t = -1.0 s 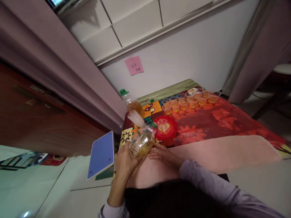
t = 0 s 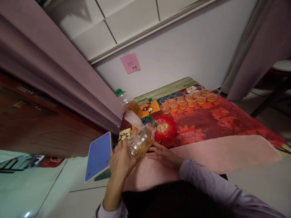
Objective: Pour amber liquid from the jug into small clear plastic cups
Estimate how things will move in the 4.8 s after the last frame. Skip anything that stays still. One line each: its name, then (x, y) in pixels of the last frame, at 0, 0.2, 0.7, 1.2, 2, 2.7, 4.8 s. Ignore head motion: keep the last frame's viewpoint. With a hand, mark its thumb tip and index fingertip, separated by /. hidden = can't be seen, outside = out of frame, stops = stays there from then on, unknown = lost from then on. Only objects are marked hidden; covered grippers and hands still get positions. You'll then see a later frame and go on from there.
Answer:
open clear jug with green handle: (140, 141) (140, 141) (141, 141) (142, 140) (142, 140) (142, 140) (124, 144)
left hand: (137, 154)/(128, 140) (137, 154)/(128, 141) (137, 155)/(129, 141) (137, 153)/(130, 140) (137, 154)/(130, 140) (137, 154)/(130, 140) (137, 151)/(123, 147)
right hand: (154, 151)/(147, 143) (154, 151)/(148, 143) (154, 150)/(148, 143) (154, 150)/(148, 144) (155, 151)/(148, 143) (155, 151)/(148, 143) (152, 166)/(149, 165)

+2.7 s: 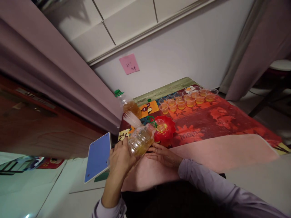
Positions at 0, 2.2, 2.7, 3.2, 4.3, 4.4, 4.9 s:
open clear jug with green handle: (141, 140) (124, 145) (124, 143) hidden (121, 143) stops
small clear plastic cup: (161, 126) (161, 126) (160, 126) (159, 125) (219, 99) stops
left hand: (136, 154)/(129, 141) (136, 152)/(122, 147) (134, 153)/(122, 148) unknown
right hand: (154, 151)/(147, 144) (151, 166)/(148, 165) (161, 130)/(161, 117) (158, 128)/(158, 117) (215, 98)/(227, 90) (214, 99)/(226, 91) (212, 100)/(223, 92)

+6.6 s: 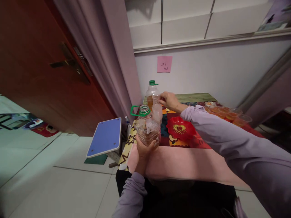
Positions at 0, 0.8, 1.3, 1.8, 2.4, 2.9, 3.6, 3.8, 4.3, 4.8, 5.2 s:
open clear jug with green handle: (148, 127) (147, 125) (145, 125) (144, 125) (159, 125) (164, 126) stops
small clear plastic cup: (157, 102) (180, 125) stops
left hand: (155, 140)/(141, 132) (154, 138)/(140, 130) (155, 139)/(141, 131) (155, 138)/(141, 131) (160, 137)/(147, 124) (161, 135)/(150, 122) (159, 137)/(150, 124) (160, 137)/(152, 124) stops
right hand: (159, 101)/(159, 101) (184, 126)/(181, 125) (159, 134)/(161, 125) (155, 139)/(155, 130) unknown

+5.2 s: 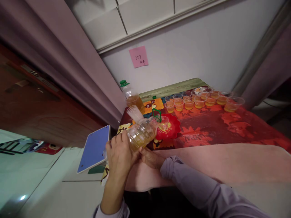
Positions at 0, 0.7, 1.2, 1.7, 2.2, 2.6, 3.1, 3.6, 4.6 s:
open clear jug with green handle: (140, 134) (141, 133) (141, 133) (141, 133) (141, 133) (141, 133) (141, 132) (141, 133) (117, 131)
right hand: (139, 148)/(129, 148) (139, 148)/(129, 147) (139, 148)/(129, 147) (139, 147)/(129, 148) (140, 147)/(129, 145) (139, 147)/(129, 146) (139, 147)/(129, 148) (139, 147)/(129, 148) (135, 147)/(138, 136)

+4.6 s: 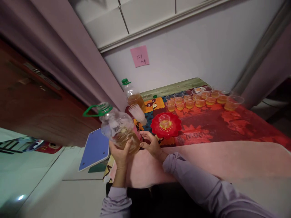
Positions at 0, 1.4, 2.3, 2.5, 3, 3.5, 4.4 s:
open clear jug with green handle: (119, 129) (124, 131) (122, 131) (122, 131) (121, 132) (121, 131) (126, 131)
small clear plastic cup: (165, 122) (165, 122) (211, 102) (216, 101) (217, 102) (215, 102) (219, 105)
right hand: (137, 144)/(139, 134) (163, 120)/(168, 112) (208, 105)/(214, 94) (210, 104)/(216, 94) (213, 103)/(218, 93) (210, 103)/(215, 94) (138, 112)/(137, 111)

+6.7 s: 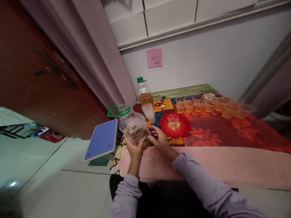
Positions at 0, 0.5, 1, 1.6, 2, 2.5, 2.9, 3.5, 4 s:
open clear jug with green handle: (134, 126) (133, 126) (146, 124) (151, 129) (151, 129) (152, 127) stops
left hand: (143, 138)/(130, 133) (143, 135)/(130, 131) (148, 136)/(133, 126) (147, 141)/(136, 128) (148, 140)/(138, 127) (148, 139)/(138, 128) (150, 138)/(141, 128) stops
right hand: (148, 136)/(149, 126) (145, 139)/(147, 129) (145, 142)/(146, 132) (144, 148)/(141, 138) (144, 147)/(142, 140) stops

